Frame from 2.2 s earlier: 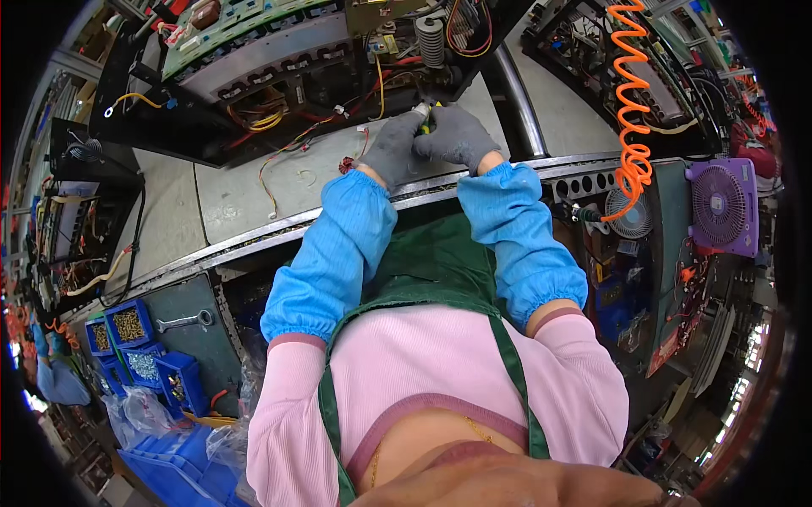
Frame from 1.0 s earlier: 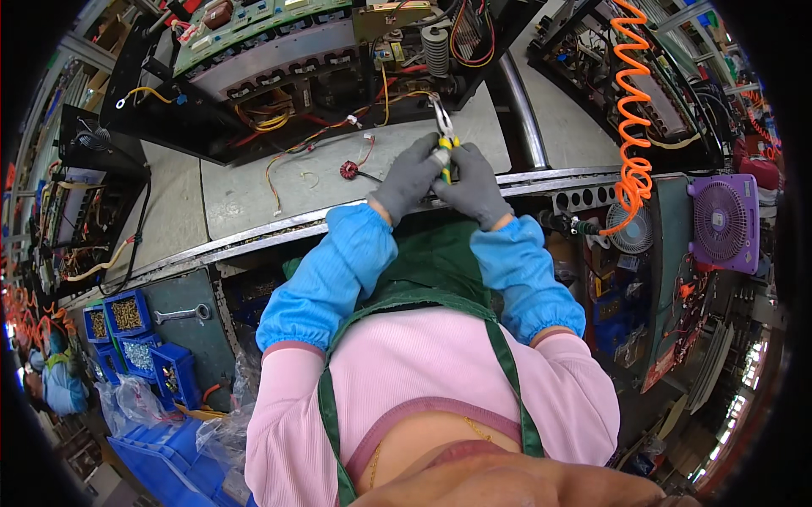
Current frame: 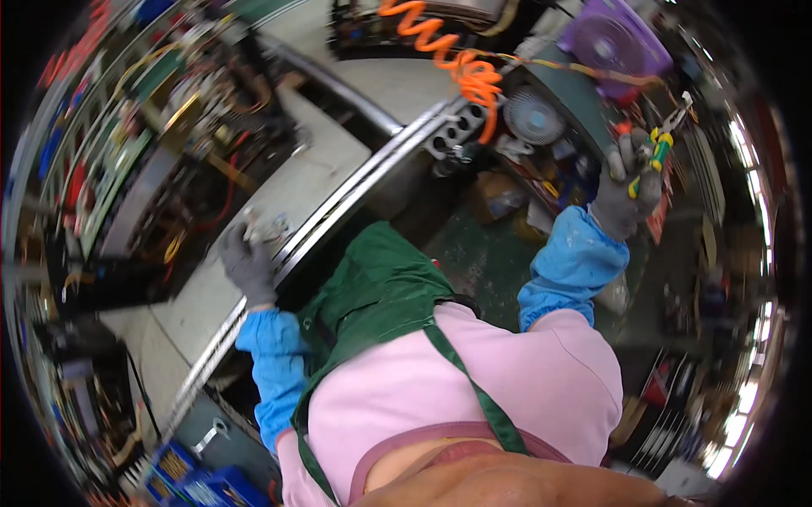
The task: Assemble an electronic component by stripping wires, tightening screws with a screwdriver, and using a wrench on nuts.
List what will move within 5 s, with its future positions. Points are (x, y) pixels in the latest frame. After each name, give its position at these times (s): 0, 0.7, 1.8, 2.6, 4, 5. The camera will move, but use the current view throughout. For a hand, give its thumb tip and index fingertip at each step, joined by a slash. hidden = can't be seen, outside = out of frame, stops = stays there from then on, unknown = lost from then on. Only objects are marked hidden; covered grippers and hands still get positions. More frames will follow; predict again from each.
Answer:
yellow-green needle-nose pliers: (662, 137) (673, 169) (605, 140) (263, 241) (386, 224) hidden
long yellow-red wire harness with white connectors: (558, 66) (645, 159) hidden hidden hidden hidden
red wire-wound ring coil with leads: (246, 249) (246, 249) (247, 248) (195, 321) (189, 330) hidden
left hand: (254, 234)/(244, 225) (221, 244)/(214, 237) (241, 250)/(235, 238) (192, 325)/(191, 314) (184, 335)/(182, 326) unknown
right hand: (650, 170)/(650, 146) (685, 156)/(682, 160) (615, 140)/(603, 124) (297, 266)/(276, 257) (419, 238)/(400, 238) (423, 207)/(430, 198)

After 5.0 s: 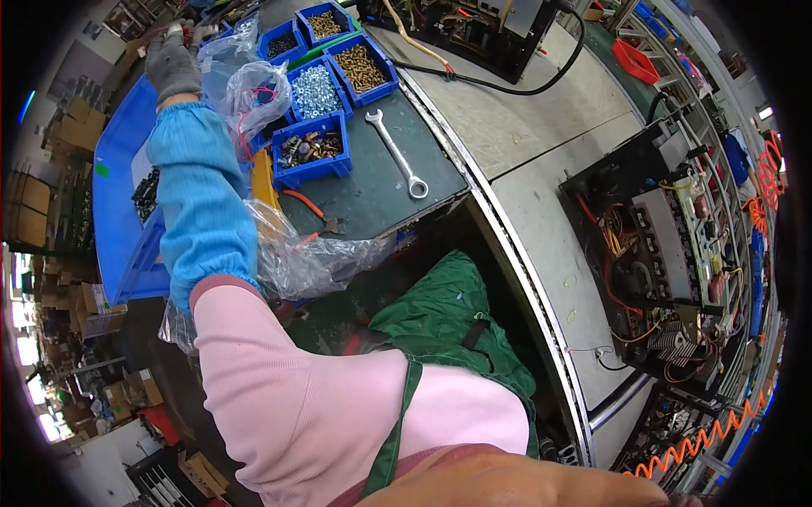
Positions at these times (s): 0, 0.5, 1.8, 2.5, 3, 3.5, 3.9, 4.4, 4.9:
yellow-green needle-nose pliers: hidden hidden (579, 345) (570, 337) (571, 340) (561, 341) (566, 343) (512, 304) (349, 184)
left hand: (175, 26)/(180, 20) (226, 65)/(223, 59) (534, 354)/(553, 335) (519, 336)/(524, 331) (516, 337)/(521, 332) (508, 337)/(511, 332) (514, 345)/(519, 339) (519, 294)/(524, 299) (356, 188)/(346, 171)
right hand: (517, 415)/(519, 418) (508, 417)/(510, 422) (550, 375)/(560, 331) (554, 362)/(548, 323) (562, 361)/(554, 331) (559, 358)/(554, 331) (563, 358)/(552, 345) (516, 348)/(508, 331) (535, 349)/(533, 341)

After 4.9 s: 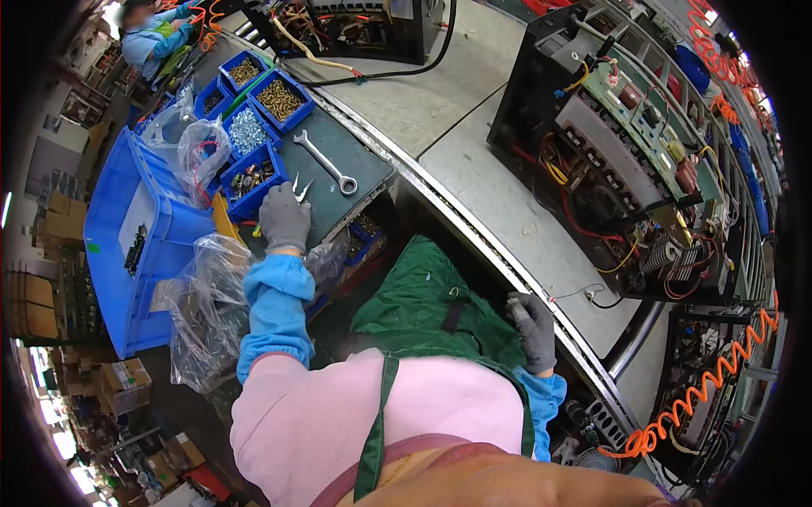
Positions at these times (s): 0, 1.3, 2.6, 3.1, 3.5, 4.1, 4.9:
silver combination wrench: (326, 162) (503, 269) (551, 305) (553, 307) (576, 315) (634, 326) (656, 303)
left hand: (304, 202)/(291, 190) (491, 303)/(492, 287) (498, 330)/(494, 322) (498, 336)/(501, 329) (524, 328)/(528, 313) (528, 277)/(531, 272) (532, 278)/(537, 272)
right hand: (516, 308)/(513, 301) (542, 297)/(500, 289) (539, 324)/(528, 320) (532, 325)/(524, 319) (556, 341)/(541, 338) (618, 344)/(626, 338) (660, 297)/(660, 296)

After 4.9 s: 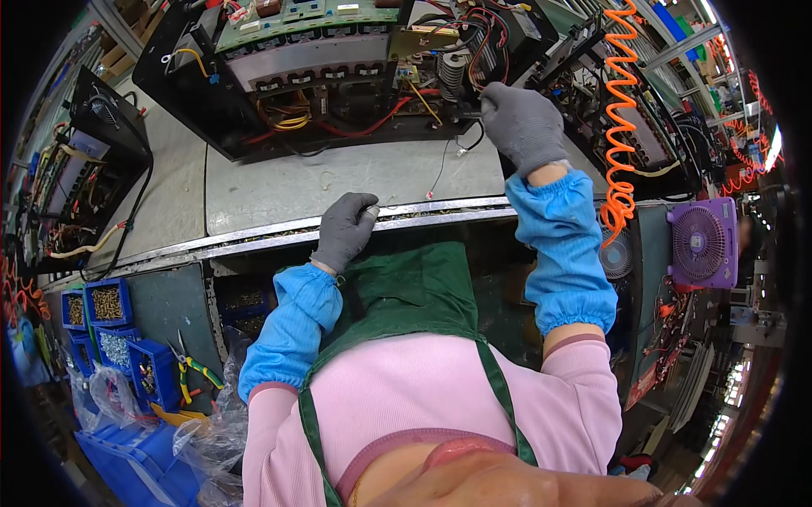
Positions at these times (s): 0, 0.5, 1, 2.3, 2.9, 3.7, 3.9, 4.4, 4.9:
silver combination wrench: (480, 115) (461, 148) (464, 150) (470, 140) (465, 190) (468, 186) (487, 162) (429, 107) (494, 131)
left hand: (374, 209)/(373, 199) (385, 153)/(382, 133) (390, 140)/(385, 131) (438, 160)/(435, 155) (425, 161)/(430, 149) (266, 166)/(254, 154) (267, 160)/(252, 151) (270, 157)/(256, 147) (281, 168)/(274, 154)
right hand: (488, 102)/(489, 100) (466, 193)/(470, 168) (468, 179)/(471, 155) (494, 138)/(494, 143) (472, 229)/(469, 239) (476, 209)/(469, 217) (510, 175)/(502, 177) (413, 110)/(431, 100) (531, 118)/(519, 127)

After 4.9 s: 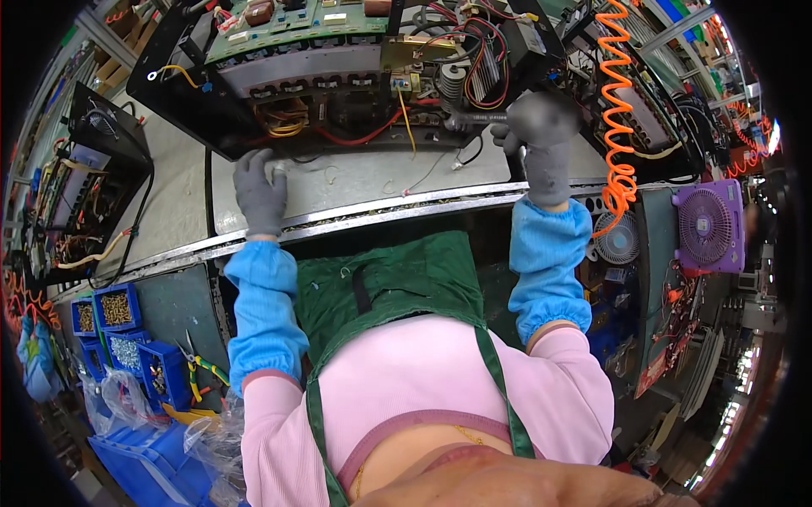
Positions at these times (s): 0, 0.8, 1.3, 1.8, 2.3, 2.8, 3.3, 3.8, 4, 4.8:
silver combination wrench: (486, 118) (455, 178) (454, 203) (453, 193) (459, 174) (458, 171) (464, 157) (472, 110) (468, 151) (449, 190)
left hand: (279, 167)/(271, 153) (319, 201)/(315, 186) (318, 201)/(315, 188) (314, 199)/(312, 185) stops
right hand: (522, 103)/(512, 112) (432, 205)/(439, 192) (457, 254)/(458, 189) (458, 227)/(457, 229) (458, 207)/(447, 217) (455, 199)/(445, 210) (464, 200)/(468, 178) (457, 96)/(467, 96) (475, 162)/(477, 156) (460, 229)/(456, 226)

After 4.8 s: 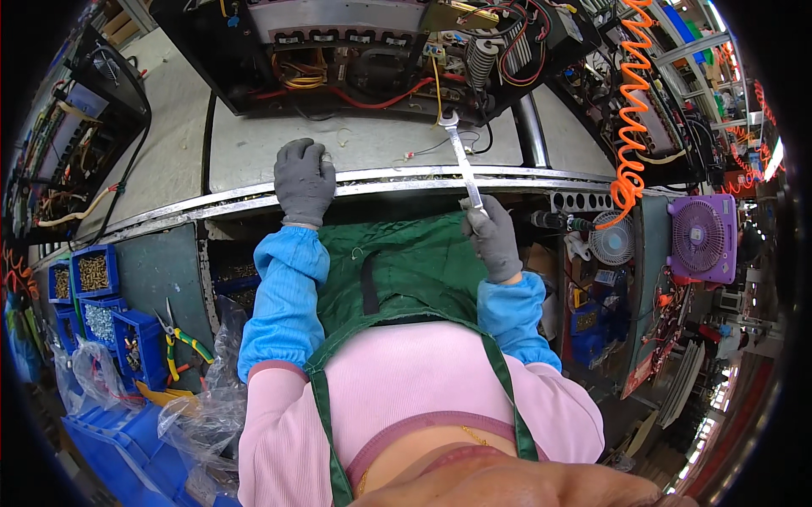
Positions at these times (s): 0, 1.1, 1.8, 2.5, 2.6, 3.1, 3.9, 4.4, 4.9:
silver combination wrench: (464, 166) (473, 146) (474, 139) (482, 113) (478, 140) (471, 157) (473, 151) (496, 137) (505, 115)
right hand: (473, 206)/(468, 204) (466, 187)/(476, 176) (473, 179)/(479, 160) (481, 125)/(488, 114) (483, 165)/(487, 156) (466, 191)/(464, 203) (474, 184)/(465, 201) (497, 143)/(496, 142) (511, 107)/(518, 110)

